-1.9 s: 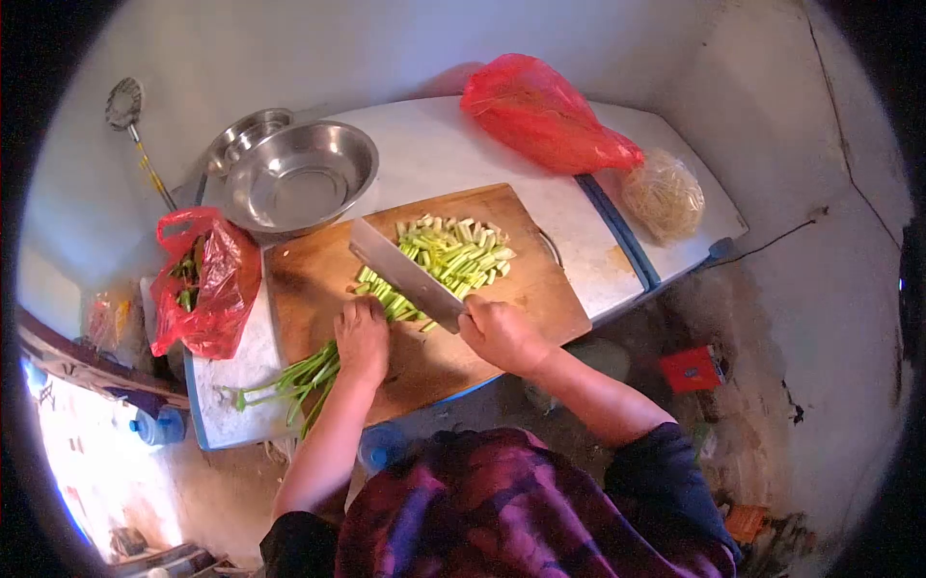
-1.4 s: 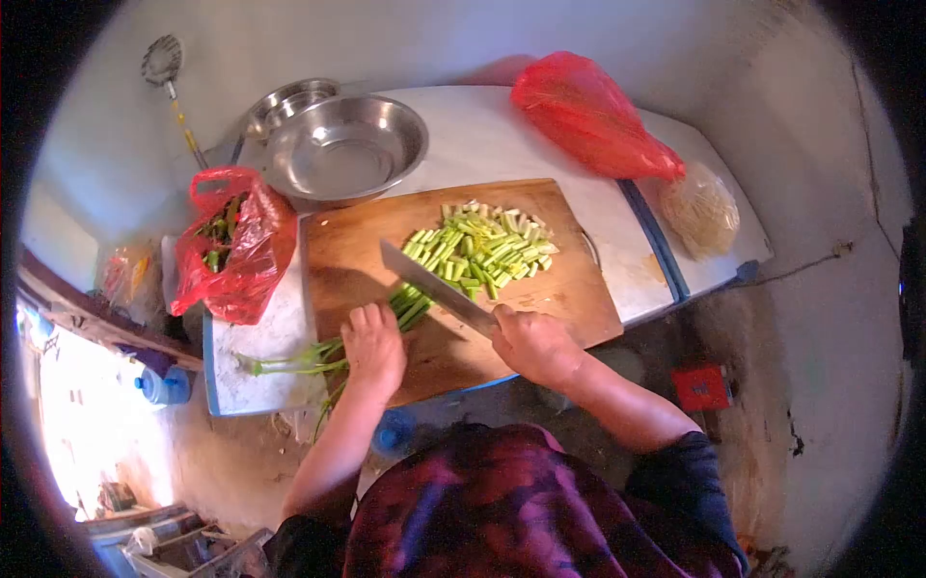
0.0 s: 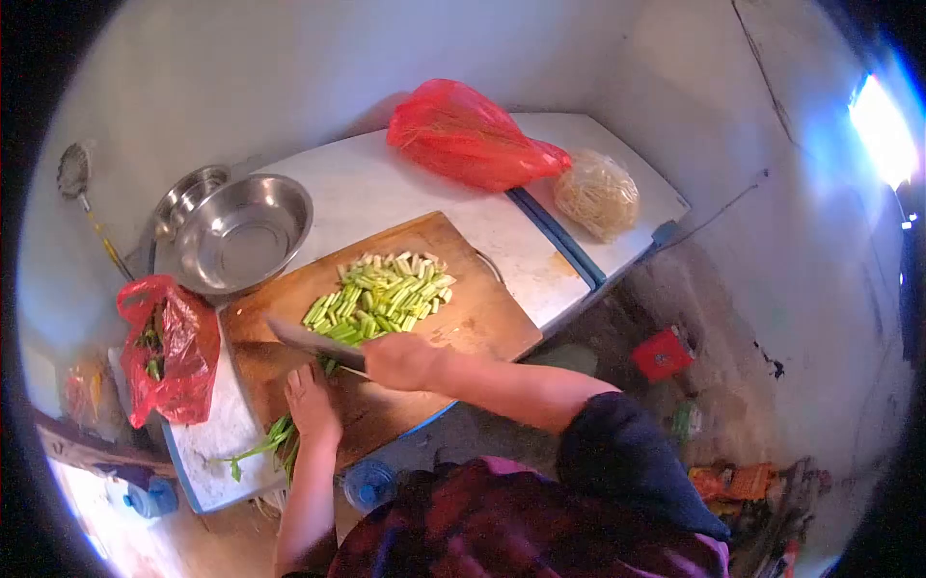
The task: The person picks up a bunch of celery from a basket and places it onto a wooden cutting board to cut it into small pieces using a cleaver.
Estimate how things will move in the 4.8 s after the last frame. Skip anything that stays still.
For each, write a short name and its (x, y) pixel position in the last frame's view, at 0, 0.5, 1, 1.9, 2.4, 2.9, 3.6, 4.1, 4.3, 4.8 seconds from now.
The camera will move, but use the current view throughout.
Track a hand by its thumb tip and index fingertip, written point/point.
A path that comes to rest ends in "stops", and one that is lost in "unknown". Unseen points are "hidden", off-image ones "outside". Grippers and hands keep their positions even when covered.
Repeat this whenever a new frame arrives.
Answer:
steel cleaver: (318, 344) (341, 315) (326, 359) (321, 362) (305, 348) (307, 382) (308, 377) (309, 348) (307, 349) (296, 393)
bunch of green celery: (304, 407) (298, 393) (300, 398) (299, 399) (301, 394) (296, 409) (309, 384) (299, 381) (302, 402) (303, 407)
left hand: (332, 384)/(315, 368) (327, 366)/(311, 342) (307, 404)/(302, 387) (307, 400)/(295, 383) (313, 401)/(301, 386) (311, 423)/(287, 408) (319, 394)/(301, 381) (310, 396)/(301, 389) (291, 402)/(275, 385) (298, 442)/(295, 432)
right hand: (374, 363)/(380, 365) (396, 348)/(412, 349) (389, 377)/(398, 373) (381, 383)/(391, 377) (361, 372)/(369, 365) (371, 397)/(375, 390) (380, 396)/(381, 387) (361, 375)/(370, 370) (367, 382)/(379, 376) (360, 403)/(363, 396)

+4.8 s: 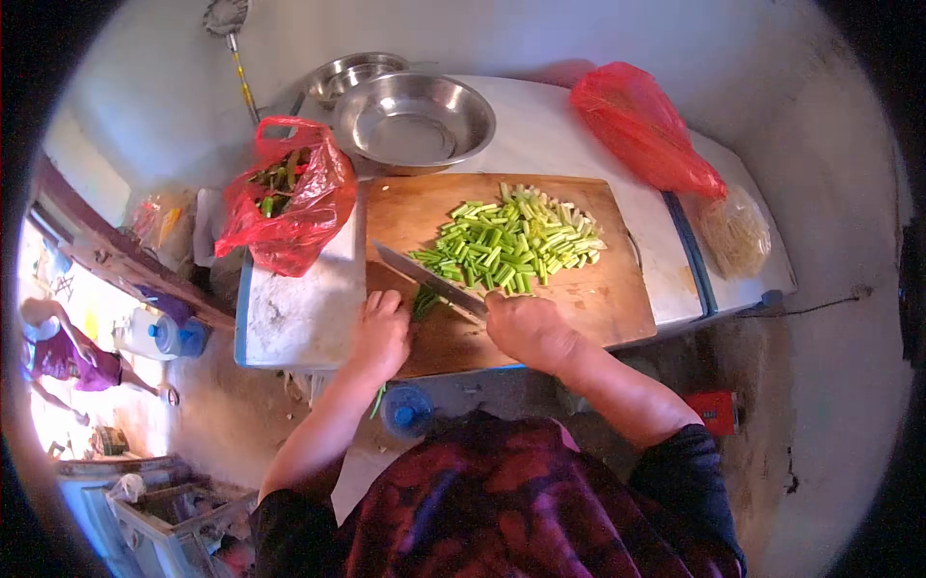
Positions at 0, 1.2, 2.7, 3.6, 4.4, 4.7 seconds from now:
steel cleaver: (433, 282) (454, 252) (392, 302) (462, 261) (439, 278) (423, 307)
bunch of green celery: (422, 301) (435, 285) (490, 254) (497, 244) stops
left hand: (399, 332)/(402, 321) (431, 306)/(426, 293) (412, 345)/(410, 331) (413, 308)/(394, 292) (407, 343)/(409, 334) (405, 342)/(407, 331)
right hand: (496, 317)/(499, 312) (503, 293)/(511, 292) (459, 340)/(465, 330) (520, 310)/(534, 307) (489, 317)/(498, 311) (477, 342)/(492, 331)

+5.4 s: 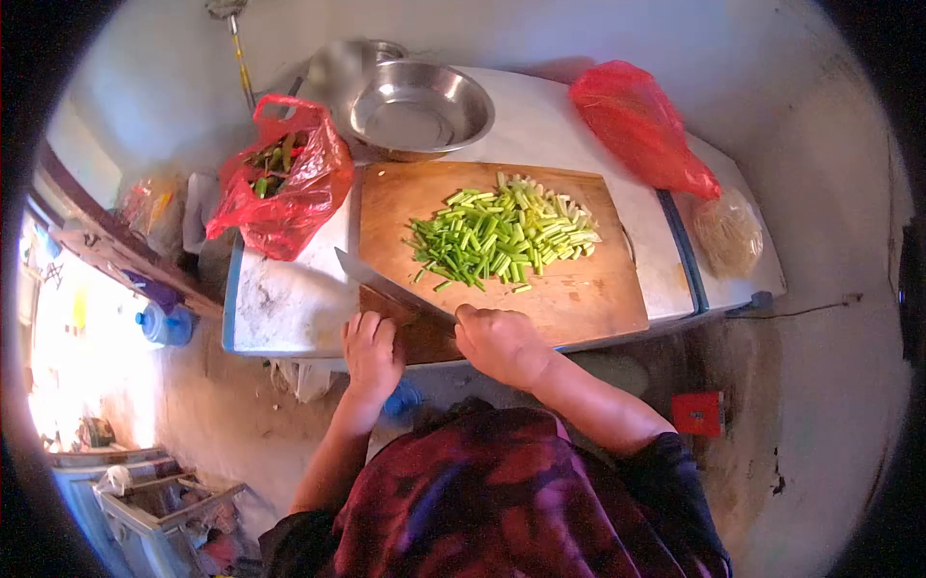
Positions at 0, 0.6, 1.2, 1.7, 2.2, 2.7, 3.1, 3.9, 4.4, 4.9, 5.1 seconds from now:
steel cleaver: (395, 290) (649, 248) (616, 255) (592, 275) (599, 275) (611, 260) (593, 244) (512, 284) (579, 216) (653, 254) (645, 254)
bunch of green celery: (501, 233) (503, 233) (528, 226) (525, 228) (526, 226) (524, 226) (529, 230) (529, 230) (523, 231) (525, 221) (521, 222)
left hand: (394, 341)/(393, 329) (463, 293)/(422, 218) (548, 287)/(515, 229) (575, 282)/(554, 240) (574, 281)/(577, 258) (576, 270)/(578, 257) (482, 296)/(490, 279) (471, 310)/(477, 296) (531, 300)/(528, 271) (512, 284)/(508, 272) (502, 263)/(500, 256)
right hand: (466, 329)/(472, 325) (659, 285)/(654, 290) (638, 289)/(638, 297) (610, 304)/(610, 313) (623, 307)/(623, 318) (642, 300)/(645, 310) (636, 289)/(641, 294) (575, 315)/(583, 308) (624, 281)/(627, 284) (662, 298)/(658, 300) (656, 298)/(652, 301)

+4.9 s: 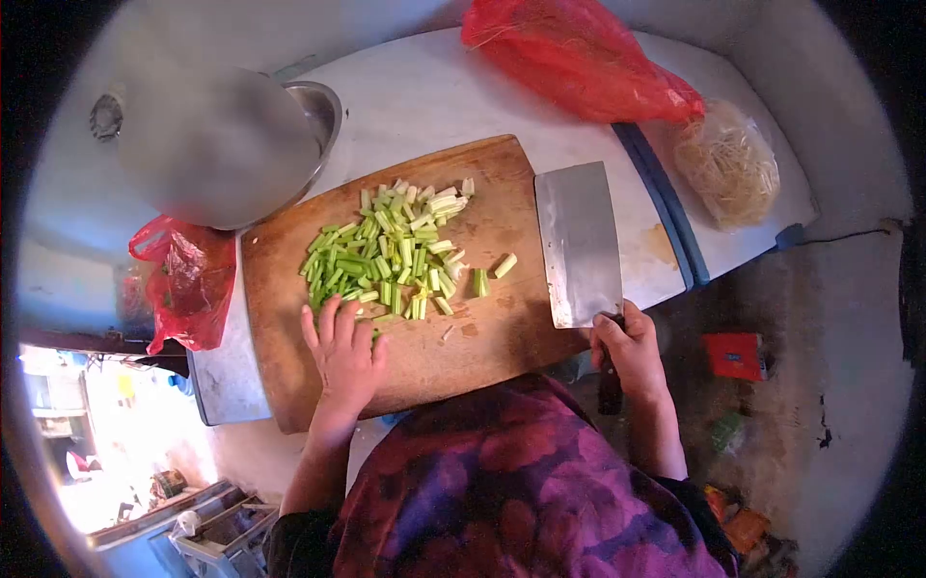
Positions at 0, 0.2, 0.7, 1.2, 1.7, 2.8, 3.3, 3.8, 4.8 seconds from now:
steel cleaver: (580, 249) (571, 249) (571, 251) (514, 265) (456, 344) (527, 251) (538, 304) (533, 309) (485, 344)
left hand: (381, 338)/(369, 329) (358, 321)/(351, 316) (506, 275)/(505, 262) (418, 362)/(421, 351) (419, 361)/(419, 355) (475, 303)/(480, 286) (482, 325)/(489, 314) (483, 325)/(489, 311) (380, 297)/(374, 290)
right hand: (598, 317)/(595, 317) (591, 315)/(588, 317) (591, 312)/(592, 319) (583, 330)/(586, 322) (546, 374)/(550, 359) (599, 316)/(611, 313) (614, 342)/(617, 332) (607, 347)/(610, 332) (576, 364)/(576, 350)

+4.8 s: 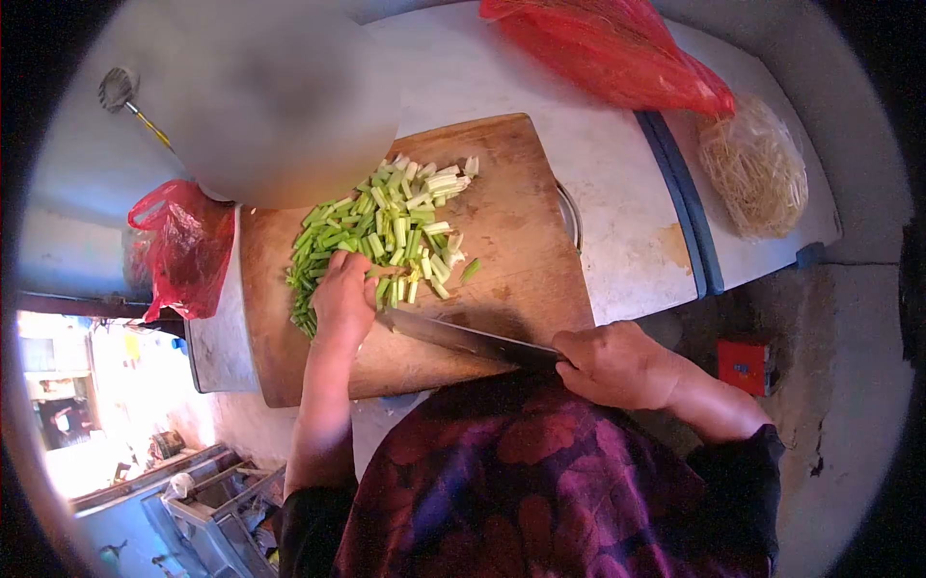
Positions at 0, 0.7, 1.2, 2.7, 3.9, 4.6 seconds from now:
steel cleaver: (472, 338) (468, 320) (454, 328) (531, 256) (450, 332) (517, 261)
left hand: (370, 277)/(364, 269) (406, 338)/(410, 326) (405, 338)/(407, 328) (386, 257)/(385, 242) (397, 338)/(400, 327) (389, 306)/(378, 299)
right hand: (566, 370)/(569, 355) (557, 365)/(563, 349) (555, 362)/(553, 351) (590, 346)/(599, 336) (540, 375)/(545, 365) (571, 341)/(581, 332)

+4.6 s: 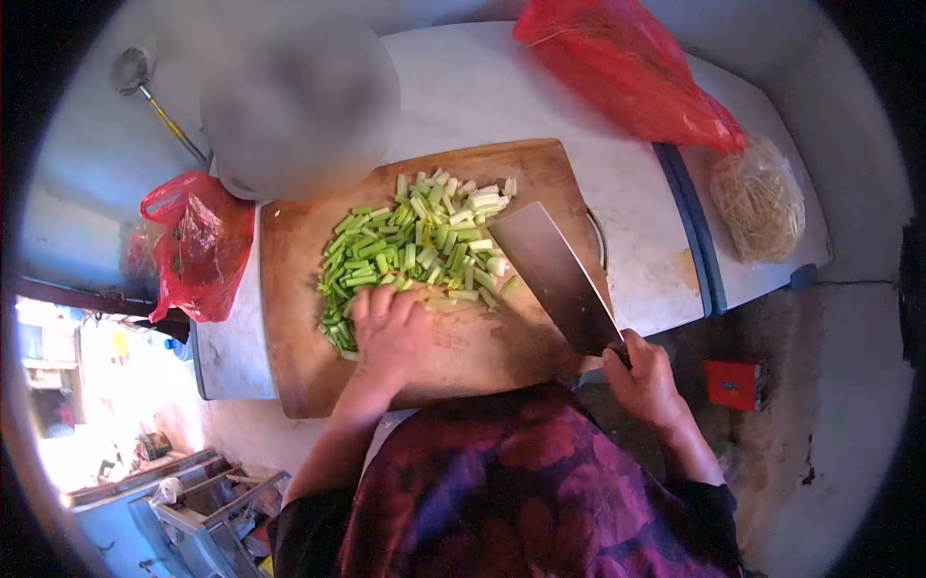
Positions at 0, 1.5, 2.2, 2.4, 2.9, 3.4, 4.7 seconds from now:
steel cleaver: (557, 280) (510, 354) (523, 320) (591, 280) (586, 279) (571, 276) (567, 290)
left hand: (428, 319)/(419, 311) (447, 357)/(451, 348) (444, 334)/(444, 321) (513, 311)/(517, 294) (412, 317)/(411, 309) (473, 300)/(479, 283) (466, 334)/(460, 322)
right hand: (606, 354)/(613, 346) (589, 401)/(593, 386) (591, 385)/(600, 373) (626, 368)/(631, 363) (626, 356)/(630, 348) (612, 362)/(617, 352) (631, 353)/(640, 346)

